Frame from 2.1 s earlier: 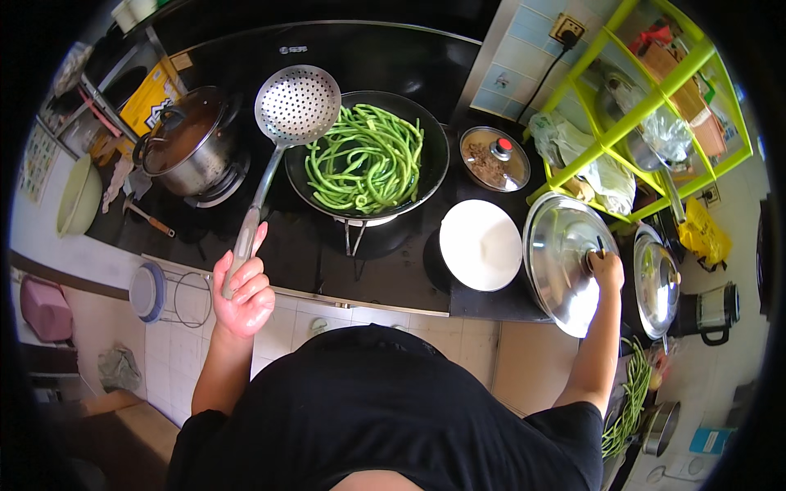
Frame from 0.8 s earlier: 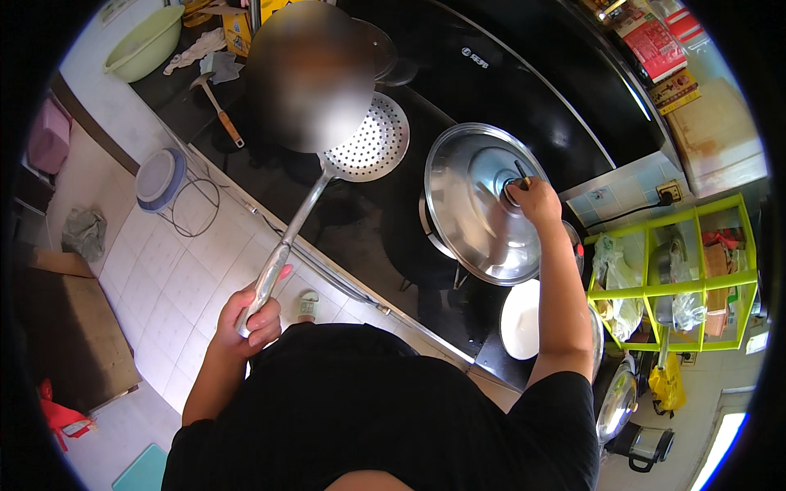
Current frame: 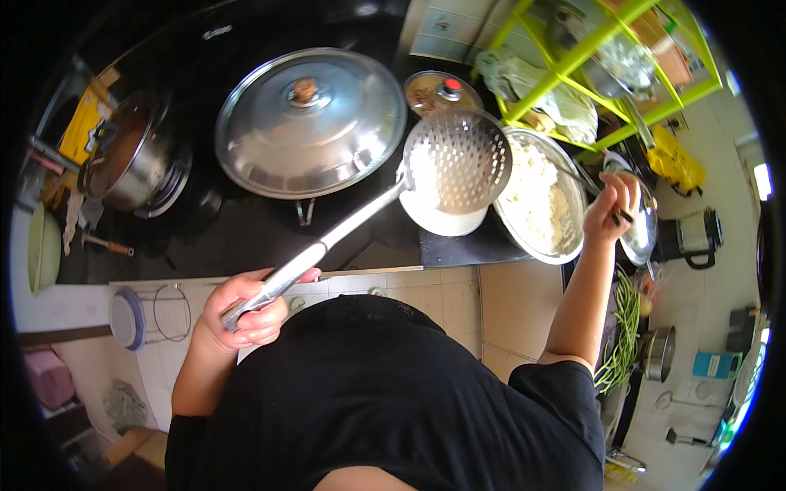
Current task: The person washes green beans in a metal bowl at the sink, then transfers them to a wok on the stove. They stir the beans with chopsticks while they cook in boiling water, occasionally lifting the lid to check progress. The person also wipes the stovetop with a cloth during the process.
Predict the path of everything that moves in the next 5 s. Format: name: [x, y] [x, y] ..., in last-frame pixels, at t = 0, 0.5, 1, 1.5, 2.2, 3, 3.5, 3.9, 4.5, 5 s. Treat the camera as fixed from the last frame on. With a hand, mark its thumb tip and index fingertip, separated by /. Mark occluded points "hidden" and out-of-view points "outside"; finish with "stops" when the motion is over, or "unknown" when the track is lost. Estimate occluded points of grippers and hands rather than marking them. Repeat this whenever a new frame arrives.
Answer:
perforated metal skimmer: [414, 180] [420, 206] [426, 208] stops
pair of black chopsticks: [596, 189] [540, 218] [446, 205] [450, 201] [450, 201] [450, 201] hidden hidden hidden hidden
left hand: [259, 287]/[313, 277] [333, 269]/[368, 270] [325, 245]/[367, 259] [272, 257]/[278, 249] [387, 302]/[408, 292] [561, 427]/[559, 426] [591, 435]/[587, 433] [583, 424]/[578, 422] [585, 423]/[591, 415] [581, 422]/[573, 414]
right hand: [610, 181]/[606, 173] [538, 242]/[547, 231] [445, 251]/[447, 225] [489, 281]/[483, 258] [470, 382]/[472, 367] [508, 482]/[513, 480] [563, 470]/[567, 466] [609, 459]/[608, 456] [606, 455]/[612, 452] [574, 422]/[567, 421]

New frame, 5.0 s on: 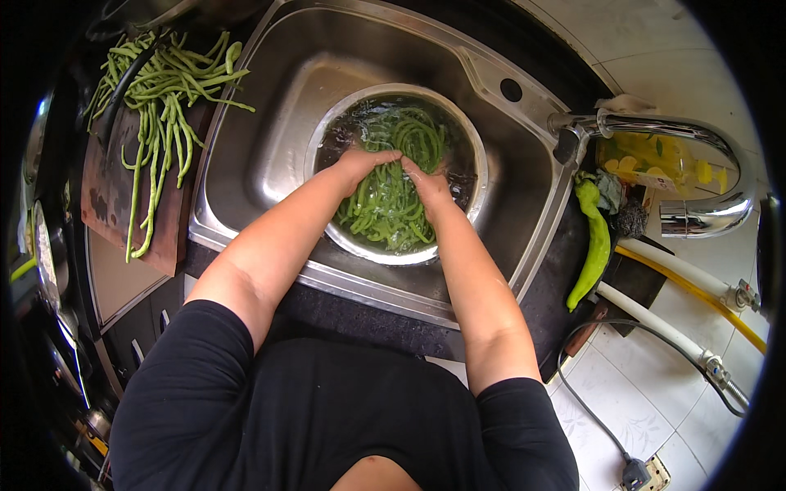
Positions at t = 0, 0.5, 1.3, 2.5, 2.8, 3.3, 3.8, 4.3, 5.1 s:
bunch of washed green beans: [395, 178] [411, 176] [400, 174] [398, 169] [395, 170] [380, 150] [338, 131] [247, 46] outside
left hand: [402, 155]/[391, 150] [392, 160]/[381, 126] [384, 173]/[367, 173] [409, 178]/[419, 155] [377, 157]/[420, 147] [323, 102]/[418, 110] [277, 68]/[375, 76] outside unknown
right hand: [404, 163]/[425, 158] [437, 178]/[446, 159] [424, 181]/[427, 166] [457, 166]/[428, 149] [396, 212]/[433, 159] [519, 218]/[496, 169] [529, 217]/[513, 189] [483, 209]/[468, 190] [441, 210]/[427, 196]

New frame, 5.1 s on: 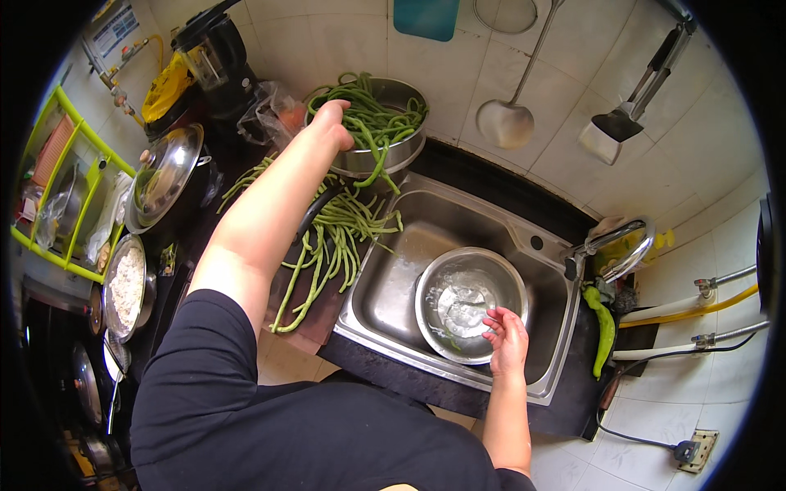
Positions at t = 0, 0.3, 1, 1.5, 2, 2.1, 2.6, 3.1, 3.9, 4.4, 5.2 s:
few loose green beans: [451, 338] [451, 338] [451, 338] [451, 338] [451, 338] [451, 338] [451, 338] [446, 323] [458, 248] hidden hidden
left hand: [349, 106]/[360, 109] [366, 115]/[360, 114] [346, 107]/[332, 108] [351, 98]/[359, 75] [368, 80]/[363, 70] [369, 91]/[365, 80] [359, 102]/[375, 92] [414, 314]/[424, 306] [443, 257]/[443, 249] [352, 126]/[354, 129] [421, 314]/[414, 307]
right hand: [508, 313]/[500, 308] [500, 312]/[492, 311] [462, 319]/[462, 318] [459, 329]/[460, 329] [457, 327]/[459, 326] [456, 328]/[457, 327] [499, 316]/[499, 316] [442, 336]/[448, 335] [493, 316]/[493, 310] [508, 341]/[504, 340] [515, 318]/[528, 312]

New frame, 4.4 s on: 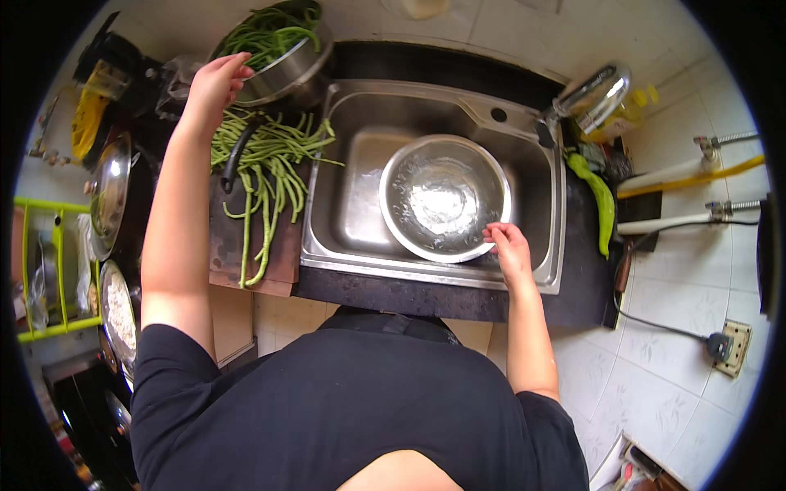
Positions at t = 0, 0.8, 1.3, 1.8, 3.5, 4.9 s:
round steel bowl: [445, 199] [445, 198] [438, 198] [434, 197] [422, 204] [422, 204]
left hand: [246, 55]/[251, 58] [394, 220]/[387, 216] [393, 217]/[389, 220] [391, 215]/[386, 222] [367, 298]/[360, 265] [241, 470]/[237, 466]
right hand: [494, 229]/[490, 228] [501, 204]/[513, 195] [497, 196]/[505, 194] [494, 194]/[501, 189] [465, 228]/[464, 211] [150, 393]/[148, 393]

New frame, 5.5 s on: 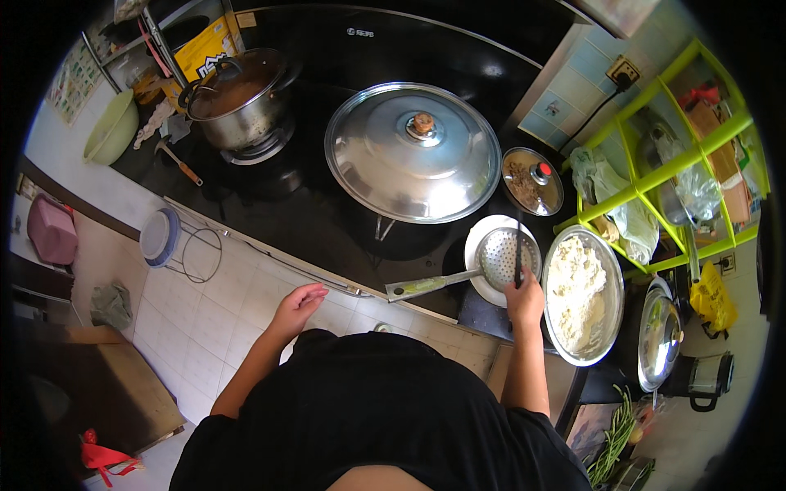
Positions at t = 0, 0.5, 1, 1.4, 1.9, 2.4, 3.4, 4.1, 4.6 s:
large steel wok lid: [413, 152] [413, 152] [411, 151] [418, 155] [417, 156] [418, 113] [516, 184] [577, 302] [582, 299]
pair of black chopsticks: [518, 245] [514, 243] [514, 310] [519, 378] [543, 378] [540, 381] [548, 400] [531, 469] [546, 458]
left hand: [319, 299]/[324, 286] [301, 233]/[309, 219] [404, 137]/[418, 128] [425, 126]/[434, 122] [422, 124]/[431, 117] [412, 73]/[424, 67] [532, 147]/[547, 142] [599, 298]/[602, 292] [596, 303]/[607, 289]
right hand: [512, 284]/[525, 268] [526, 270]/[527, 253] [532, 338]/[526, 330] [525, 394]/[522, 380] [524, 394]/[540, 372] [556, 403]/[540, 391] [561, 428]/[552, 414] outside [542, 486]/[541, 478]

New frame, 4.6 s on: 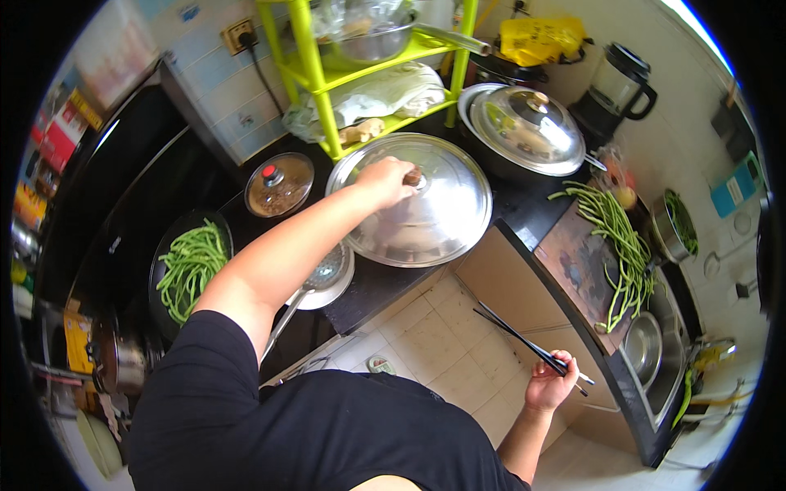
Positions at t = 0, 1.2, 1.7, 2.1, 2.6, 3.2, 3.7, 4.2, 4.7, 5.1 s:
large steel wok lid: [409, 200] [356, 216] stops
pair of black chopsticks: [533, 347] [186, 257] [159, 288] [178, 309] [198, 273] [198, 281] [193, 268] [198, 261] [215, 272] [207, 276]
coiled bunch of bright green beans: [192, 268] [174, 303] [154, 328] [154, 322] [160, 314] [161, 314] [175, 301] [158, 317] [165, 301] [167, 301]
left hand: [410, 193]/[410, 170] [205, 430]/[200, 420] [203, 419]/[200, 409] [195, 417]/[194, 408] [195, 409]/[194, 399] [205, 411]/[204, 399] [207, 414]/[206, 404] [210, 415]/[209, 405] [210, 409]/[209, 398] [213, 415]/[213, 404]
right hand: [575, 358]/[562, 356] [177, 260]/[180, 253] [157, 290]/[155, 285] [174, 309]/[175, 302] [195, 270]/[198, 263] [193, 277]/[198, 269] [187, 271]/[188, 267] [190, 251]/[195, 250] [204, 274]/[209, 270] [191, 260]/[205, 264]

